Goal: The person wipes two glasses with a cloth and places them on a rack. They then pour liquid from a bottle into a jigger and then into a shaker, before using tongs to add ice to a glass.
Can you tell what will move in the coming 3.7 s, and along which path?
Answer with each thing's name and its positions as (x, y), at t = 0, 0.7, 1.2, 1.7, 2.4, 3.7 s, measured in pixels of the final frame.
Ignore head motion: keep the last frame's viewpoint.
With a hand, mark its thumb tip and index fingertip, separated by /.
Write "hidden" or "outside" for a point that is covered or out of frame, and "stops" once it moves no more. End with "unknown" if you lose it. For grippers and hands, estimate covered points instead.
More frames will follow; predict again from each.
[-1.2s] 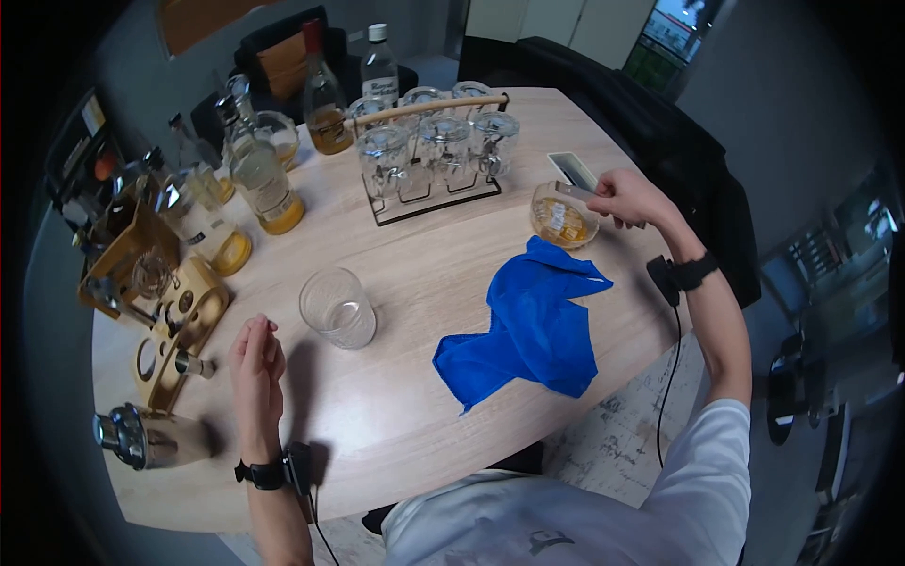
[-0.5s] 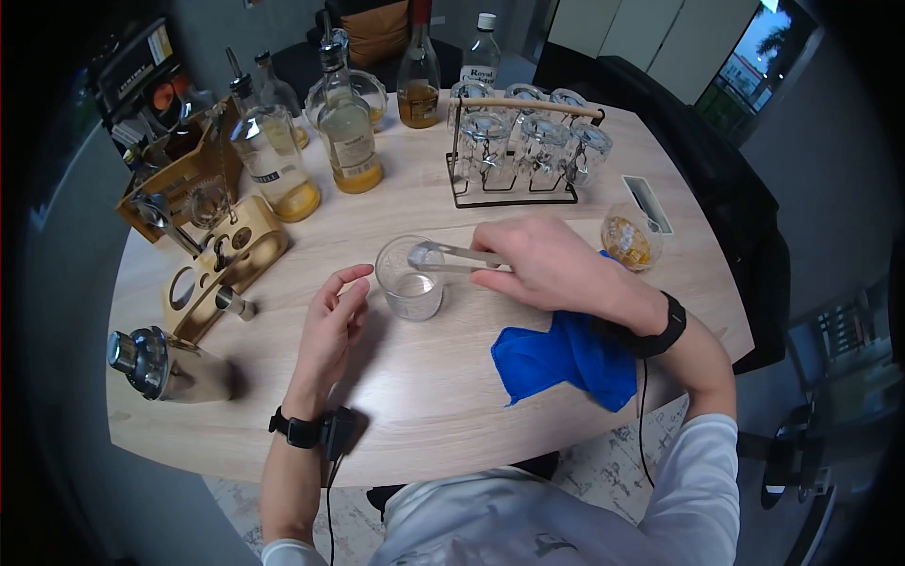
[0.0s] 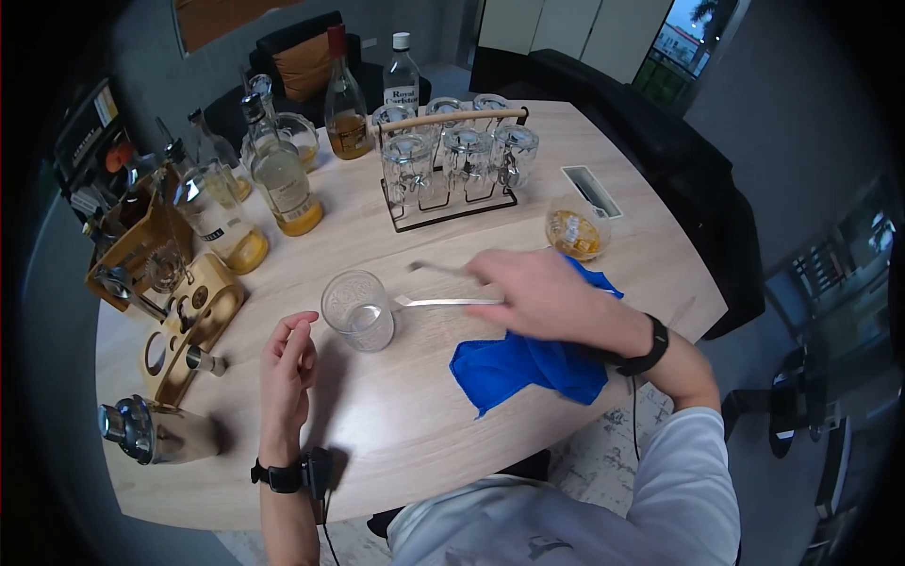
metal ice tongs: (452, 289) (599, 237) (593, 237) (550, 223) (418, 287) (597, 222)
clear ice cube: hidden (573, 227) (572, 228) (514, 210) (367, 313) hidden
right hand: (477, 308)/(480, 272) (610, 253)/(618, 238) (606, 250)/(611, 238) (568, 237)/(572, 224) (441, 299)/(438, 271) (609, 233)/(612, 221)

